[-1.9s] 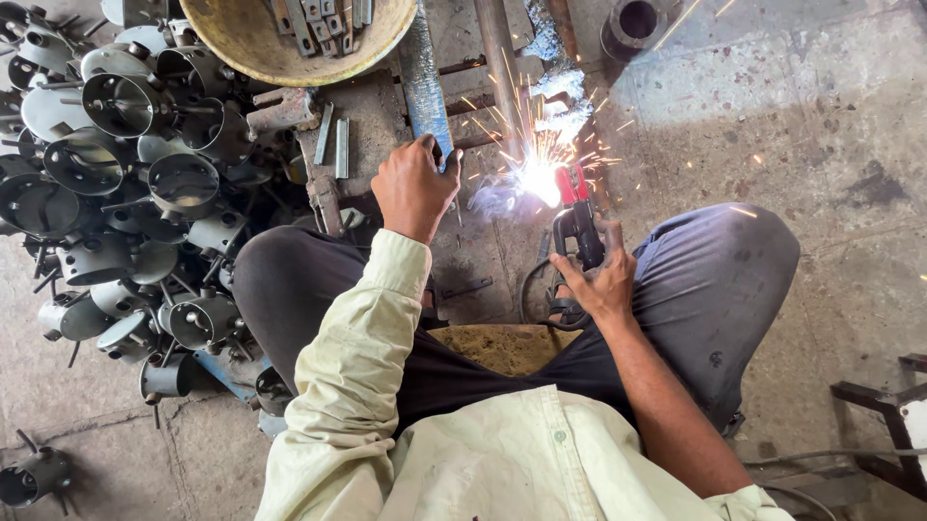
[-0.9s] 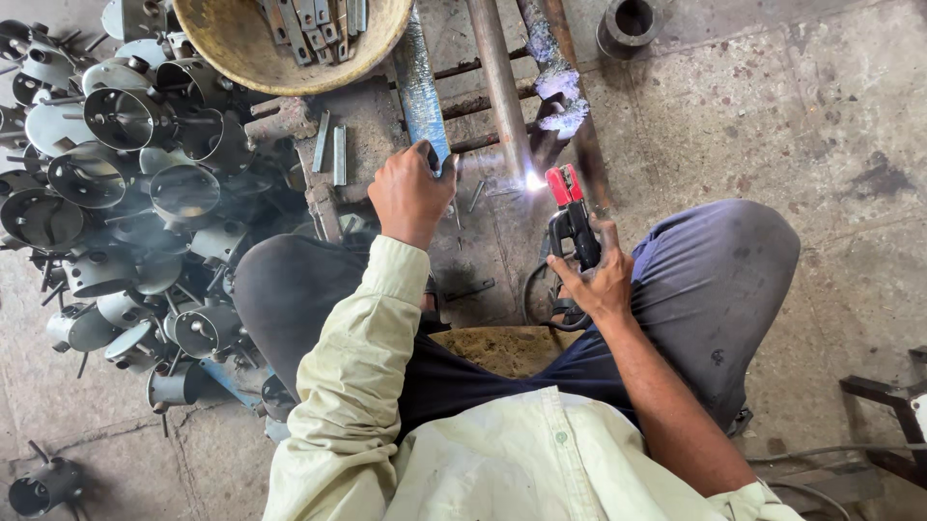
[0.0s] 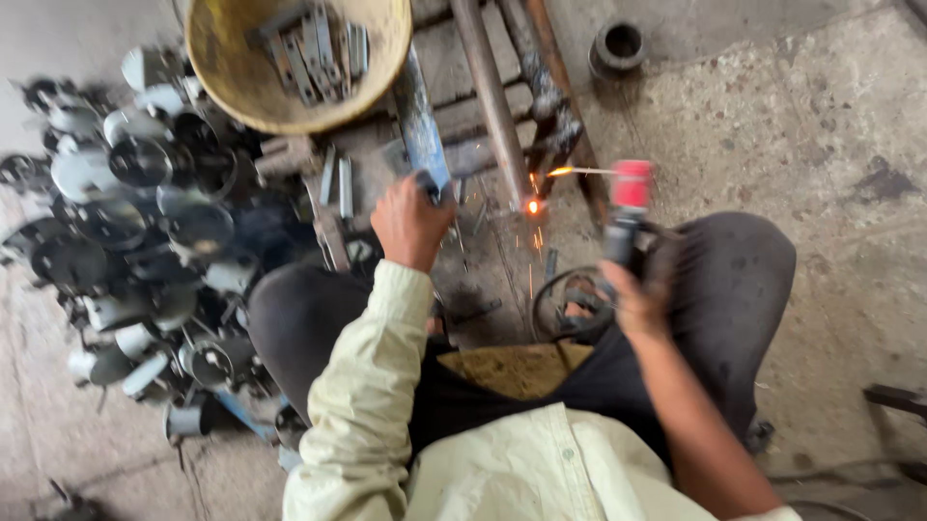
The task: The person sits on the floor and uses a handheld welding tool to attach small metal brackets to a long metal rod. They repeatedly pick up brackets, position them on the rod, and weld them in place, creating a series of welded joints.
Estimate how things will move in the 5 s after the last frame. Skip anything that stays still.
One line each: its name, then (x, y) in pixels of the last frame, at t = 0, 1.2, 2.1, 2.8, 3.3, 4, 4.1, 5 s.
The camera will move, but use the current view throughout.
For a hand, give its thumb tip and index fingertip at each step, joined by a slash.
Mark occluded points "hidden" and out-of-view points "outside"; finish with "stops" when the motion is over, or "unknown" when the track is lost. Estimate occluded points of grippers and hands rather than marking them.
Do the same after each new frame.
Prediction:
long rusty metal pipe: (491, 95) (461, 20) (689, 128) (784, 186) (645, 121) (687, 139) (639, 136) (631, 159)
left hand: (451, 184)/(427, 177) (431, 177)/(410, 179) (516, 141)/(514, 153) (608, 44)/(602, 57) outside (513, 101)/(475, 93) (467, 90)/(443, 81) (310, 205)/(285, 191)
right hand: (622, 268)/(642, 241) (475, 91)/(494, 63) (894, 262)/outside (872, 316)/(896, 267) (788, 235)/(790, 212) (828, 316)/(824, 321) (796, 341)/(802, 342) (709, 315)/(668, 314)

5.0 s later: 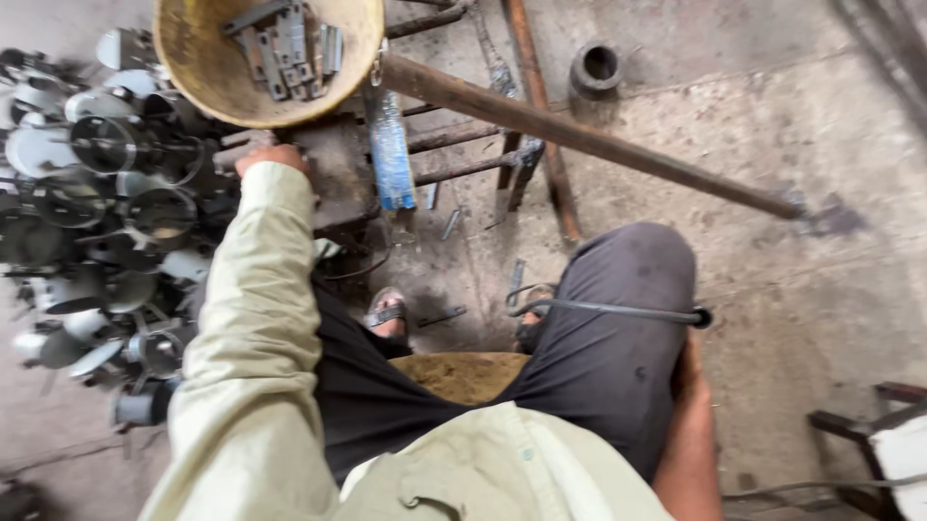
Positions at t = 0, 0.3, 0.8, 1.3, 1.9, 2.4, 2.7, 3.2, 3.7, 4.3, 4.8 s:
red and black welding electrode holder: hidden (680, 355) (827, 202) (586, 166) (595, 147) (590, 145) (587, 147) (591, 163) (603, 158) (584, 164) (549, 143)
long rusty metal pipe: (587, 139) (587, 139) (587, 139) (587, 139) (587, 139) (622, 164) (631, 169) (658, 173) (682, 158) (665, 162) (665, 162)
small silver metal bracket: hidden hidden hidden (371, 101) outside outside outside (402, 68) (388, 16) (430, 119) (438, 114)
left hand: (310, 175)/(289, 161) (306, 166)/(288, 149) (295, 169)/(273, 144) (370, 134)/(358, 117) (366, 42)/(323, 3) (370, 20)/outside (398, 51)/(366, 23) (433, 79)/(423, 64) (393, 53)/(379, 36) (429, 139)/(416, 141) (438, 143)/(440, 143)
right hand: (684, 317)/(647, 316) (701, 332)/(671, 320) (864, 229)/(819, 192) (609, 169)/(575, 167) (598, 160)/(574, 160) (594, 156)/(572, 155) (589, 161)/(566, 164) (605, 170)/(577, 169) (610, 165)/(583, 170) (597, 165)/(570, 170) (518, 178)/(570, 138)

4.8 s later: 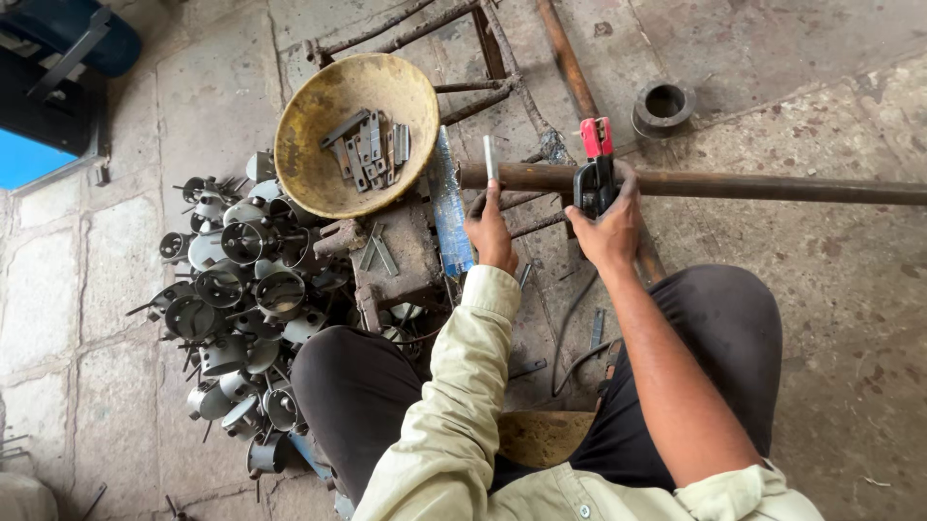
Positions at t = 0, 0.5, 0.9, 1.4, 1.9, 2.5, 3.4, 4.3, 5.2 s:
red and black welding electrode holder: (597, 171) (590, 171) (569, 193) (549, 200) (546, 199) (550, 196) (551, 201) (547, 196) (551, 208)
right hand: (569, 209)/(618, 163) (567, 210)/(607, 169) (543, 233)/(590, 195) (525, 241)/(568, 195) (522, 240)/(564, 193) (523, 234)/(569, 191) (524, 236)/(562, 191) (525, 237)/(562, 193) (532, 230)/(562, 198)

